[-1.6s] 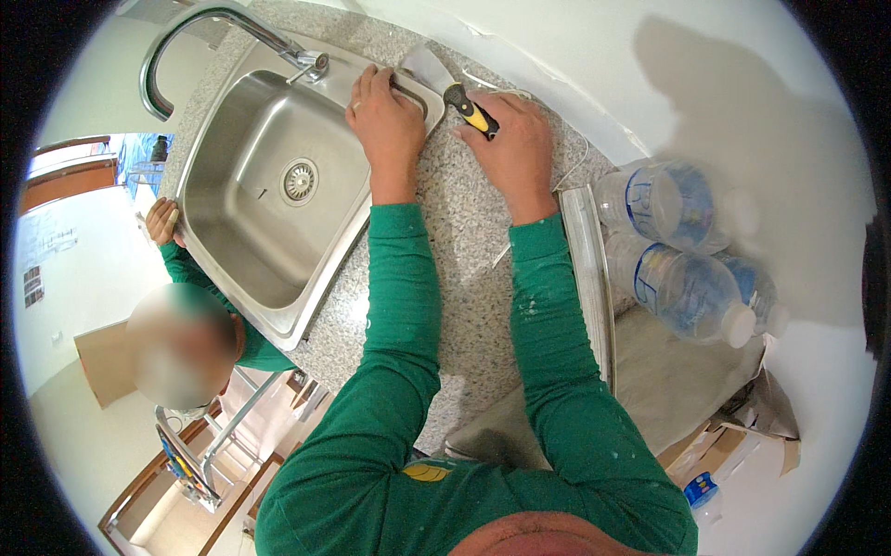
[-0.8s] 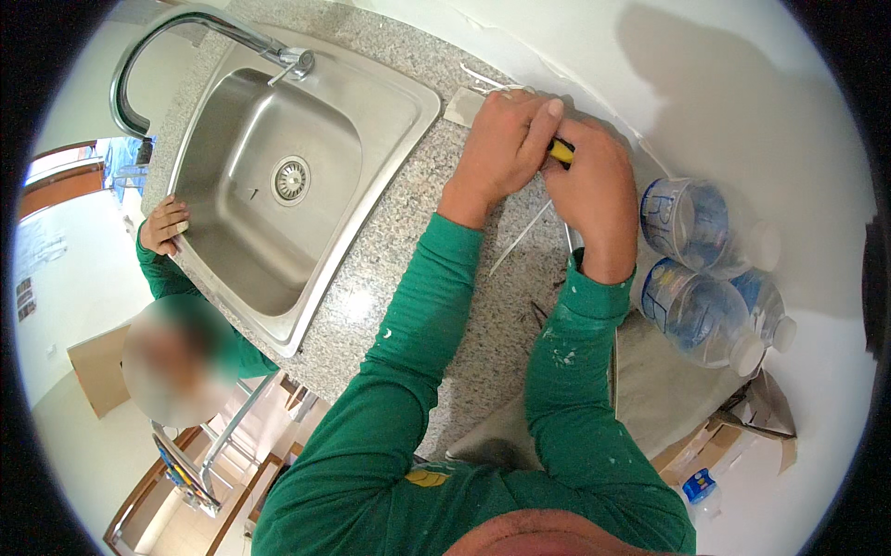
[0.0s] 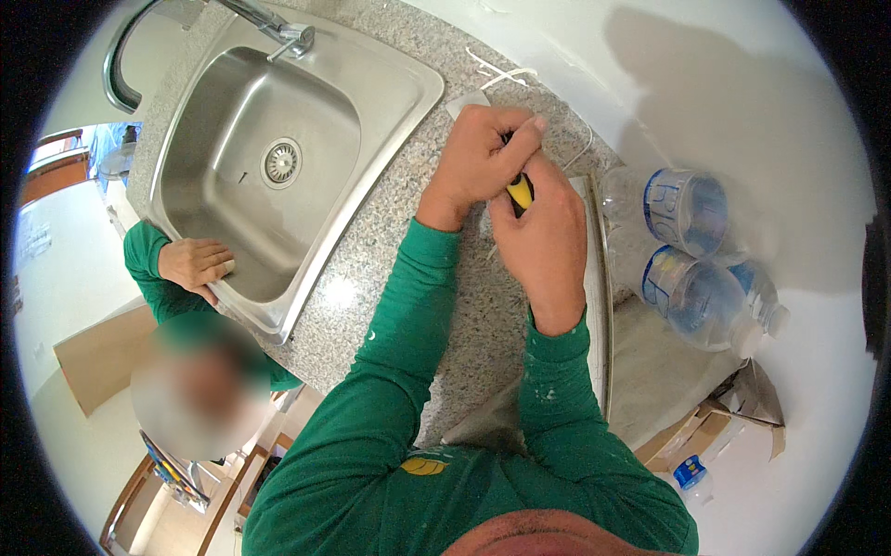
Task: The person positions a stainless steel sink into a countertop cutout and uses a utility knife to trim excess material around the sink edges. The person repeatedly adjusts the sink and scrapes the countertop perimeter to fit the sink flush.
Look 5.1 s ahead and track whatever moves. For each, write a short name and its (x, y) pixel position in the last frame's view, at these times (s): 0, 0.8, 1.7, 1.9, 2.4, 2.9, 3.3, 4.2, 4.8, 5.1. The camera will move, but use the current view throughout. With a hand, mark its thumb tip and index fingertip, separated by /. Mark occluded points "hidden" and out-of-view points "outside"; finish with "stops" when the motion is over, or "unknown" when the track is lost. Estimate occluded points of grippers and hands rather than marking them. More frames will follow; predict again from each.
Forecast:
putty knife with black and yellow handle: (498, 145) (493, 111) (492, 85) (490, 92) (477, 103) (501, 84) (486, 72) (477, 78) (472, 65) (441, 58)
left hand: (540, 123)/(518, 145) (539, 109)/(517, 122) (525, 80)/(524, 79) (516, 80)/(519, 70) (499, 102)/(513, 84) (522, 79)/(525, 67) (515, 68)/(513, 59) (513, 65)/(522, 57) (518, 54)/(517, 54) (496, 44)/(490, 52)
right hand: (497, 189)/(514, 159) (489, 147)/(500, 127) (538, 76)/(537, 75) (534, 79)/(531, 73) (530, 86)/(525, 69) (542, 73)/(533, 60) (525, 67)/(521, 52) (528, 65)/(526, 52) (516, 56)/(518, 48) (485, 43)/(486, 38)

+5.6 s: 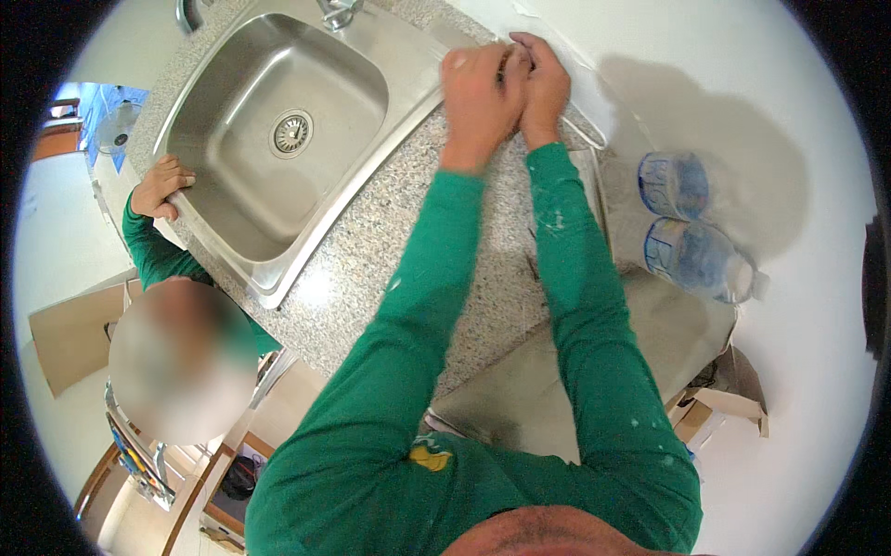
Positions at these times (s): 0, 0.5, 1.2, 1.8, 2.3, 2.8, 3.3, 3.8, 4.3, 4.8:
putty knife with black and yellow handle: (482, 53) (500, 61) (496, 54) (492, 46) (486, 45) (476, 37) (470, 31) (464, 24) (457, 20) (445, 12)
left hand: (526, 65)/(514, 55) (458, 103)/(425, 78) (418, 132)/(394, 109) (424, 132)/(398, 109) (427, 130)/(400, 109) (424, 123)/(396, 105) (428, 125)/(399, 109) stops
right hand: (525, 47)/(523, 38) (511, 67)/(507, 53) (508, 59)/(502, 50) (505, 54)/(500, 46) (496, 51)/(489, 42) (481, 42)/(477, 33) (476, 35)/(471, 26) (470, 29)/(464, 21) (467, 25)/(465, 23) (457, 18)/(455, 16)

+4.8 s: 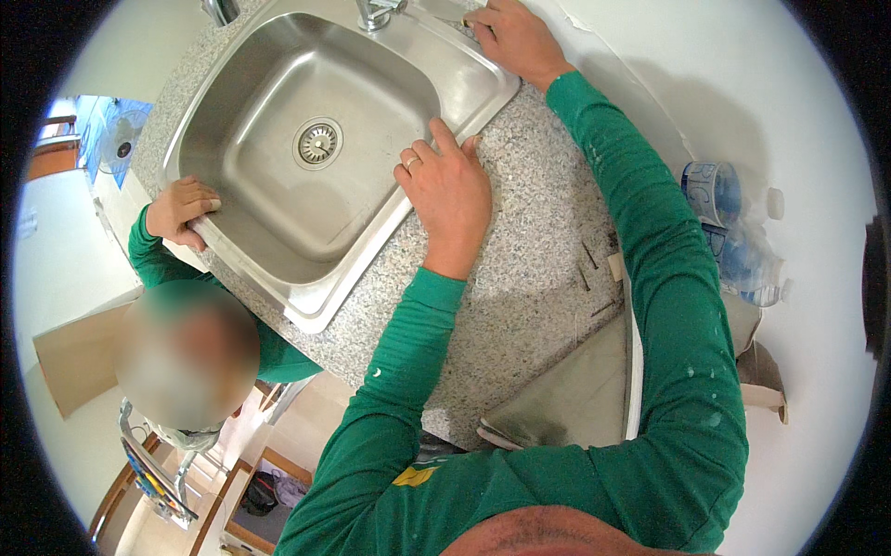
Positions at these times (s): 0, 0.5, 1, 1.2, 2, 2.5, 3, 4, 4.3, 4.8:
putty knife with black and yellow handle: (468, 21) (450, 16) (428, 9) (418, 4) outside outside (546, 152) (512, 146) (516, 137) (525, 136)
stainless steel sink with faucet: (317, 143) (317, 143) (317, 143) (317, 143) (317, 143) (317, 143) (320, 152) (317, 160) (314, 172) (355, 181)
left hand: (470, 141)/(433, 122) (469, 143)/(434, 123) (469, 149)/(433, 127) (471, 153)/(431, 129) (476, 161)/(435, 134) (484, 154)/(441, 132) (469, 141)/(430, 121) (461, 144)/(435, 119) (459, 154)/(436, 123) (474, 264)/(494, 231)
right hand: (481, 27)/(478, 24) (461, 15)/(464, 16) (438, 3)/(442, 8) (430, 0)/(437, 6) outside outside (544, 165)/(553, 147) (503, 154)/(515, 139) (510, 145)/(520, 132) (523, 150)/(533, 132)

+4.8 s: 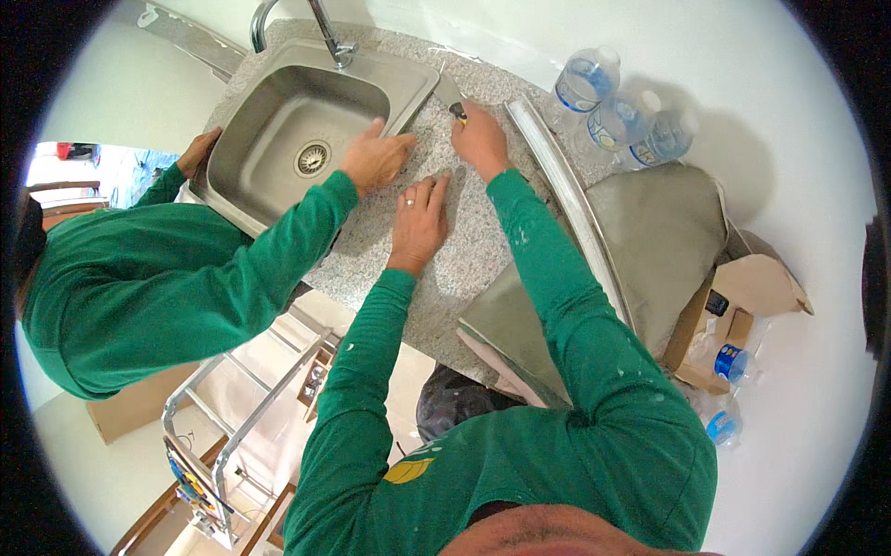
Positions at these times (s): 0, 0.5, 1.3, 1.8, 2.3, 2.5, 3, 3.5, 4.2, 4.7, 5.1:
putty knife with black and yellow handle: (457, 108) (459, 111) (455, 89) (455, 101) (468, 107) (467, 122) (461, 104) (454, 102) (449, 96) (448, 91) (444, 82)
left hand: (438, 206)/(443, 174) (444, 214)/(450, 177) (444, 214)/(449, 179) (442, 212)/(443, 179) (448, 210)/(452, 177) (438, 208)/(439, 176) (427, 187)/(413, 172) (464, 116)/(455, 107) (464, 109)/(456, 99) (467, 98)/(459, 93) (466, 87)/(453, 82)
right hand: (457, 118)/(464, 105) (456, 122)/(468, 106) (454, 97)/(459, 80) (455, 112)/(462, 97) (472, 128)/(478, 109) (463, 128)/(468, 111) (454, 116)/(459, 99) (459, 113)/(460, 96) (456, 108)/(454, 90) (452, 103)/(459, 94) (447, 96)/(450, 87)

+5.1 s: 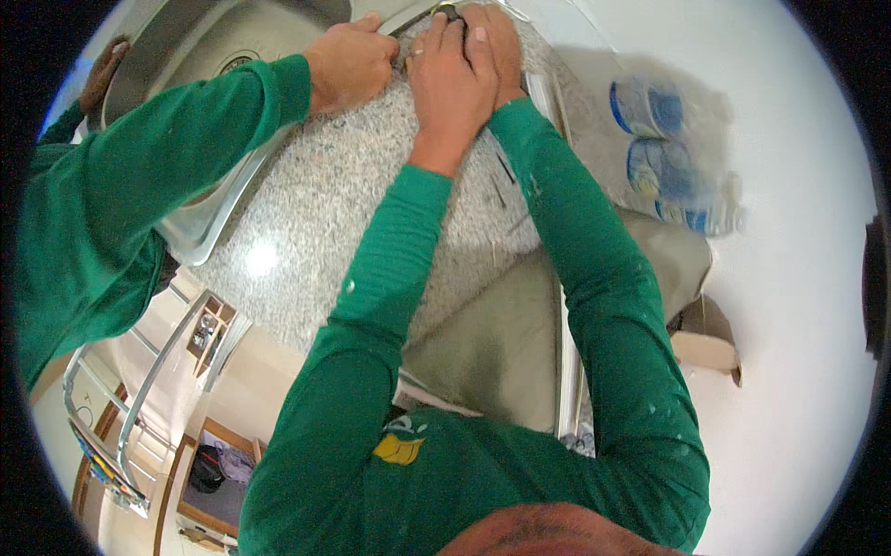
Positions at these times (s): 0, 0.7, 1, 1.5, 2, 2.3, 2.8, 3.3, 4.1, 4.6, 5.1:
putty knife with black and yellow handle: (447, 13) (461, 7) (465, 4) (464, 7) outside outside outside outside outside outside (471, 0)
stainless steel sink with faucet: (242, 64) (242, 64) (242, 64) (242, 64) (242, 64) (242, 64) (242, 64) (228, 50) (243, 42) (234, 39) (228, 38)
left hand: (479, 29)/(458, 17) (469, 65)/(451, 39) (516, 44)/(476, 11) (515, 38)/(472, 7) (527, 30)/outside (520, 23)/outside (517, 24)/outside (240, 201)/(216, 177) (254, 182)/(231, 166) (258, 186)/(231, 171) (263, 188)/(231, 173)
right hand: (442, 32)/(449, 22) (460, 14)/(471, 7) (463, 13)/(474, 10) (486, 23)/(493, 12) (479, 16)/(487, 7) (480, 14)/(488, 4) (477, 13)/(480, 2) (461, 3)/outside (481, 2)/outside (482, 6)/outside (492, 12)/(493, 7)

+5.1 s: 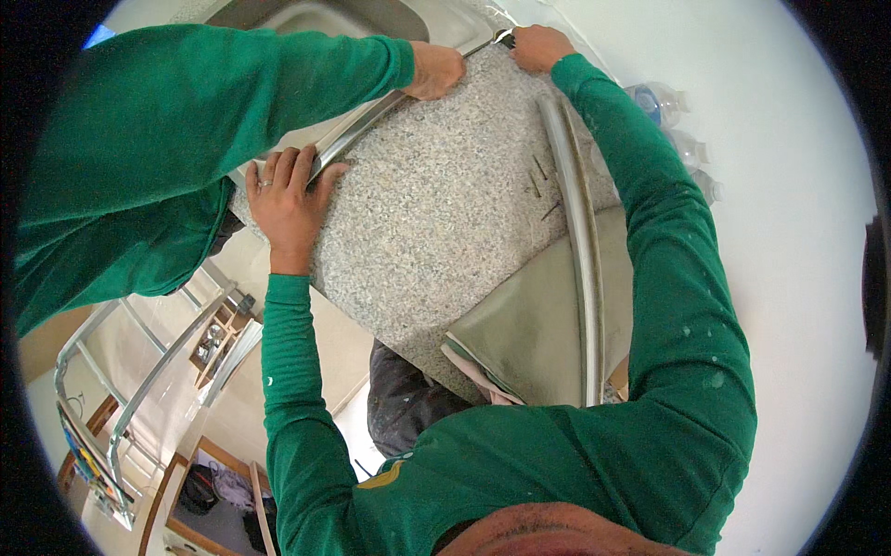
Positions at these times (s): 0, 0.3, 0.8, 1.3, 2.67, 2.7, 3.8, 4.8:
putty knife with black and yellow handle: (505, 38) (507, 46) (504, 55) (477, 61) (472, 141) (473, 141) (504, 95) (497, 54)
stainless steel sink with faucet: (327, 31) (324, 29) (308, 48) (301, 71) (307, 75) (308, 75) (299, 65) (295, 62)
left hand: (338, 166)/(312, 147) (338, 163)/(312, 146) (341, 165)/(315, 150) (352, 145)/(338, 129) (331, 153)/(312, 134) (335, 156)/(316, 137) (331, 134)/(310, 116) (381, 257)/(375, 237)
right hand: (523, 48)/(521, 44) (520, 58)/(526, 53) (512, 66)/(521, 66) (472, 76)/(487, 76) (465, 170)/(482, 155) (465, 171)/(483, 157) (502, 110)/(509, 93) (492, 62)/(500, 52)

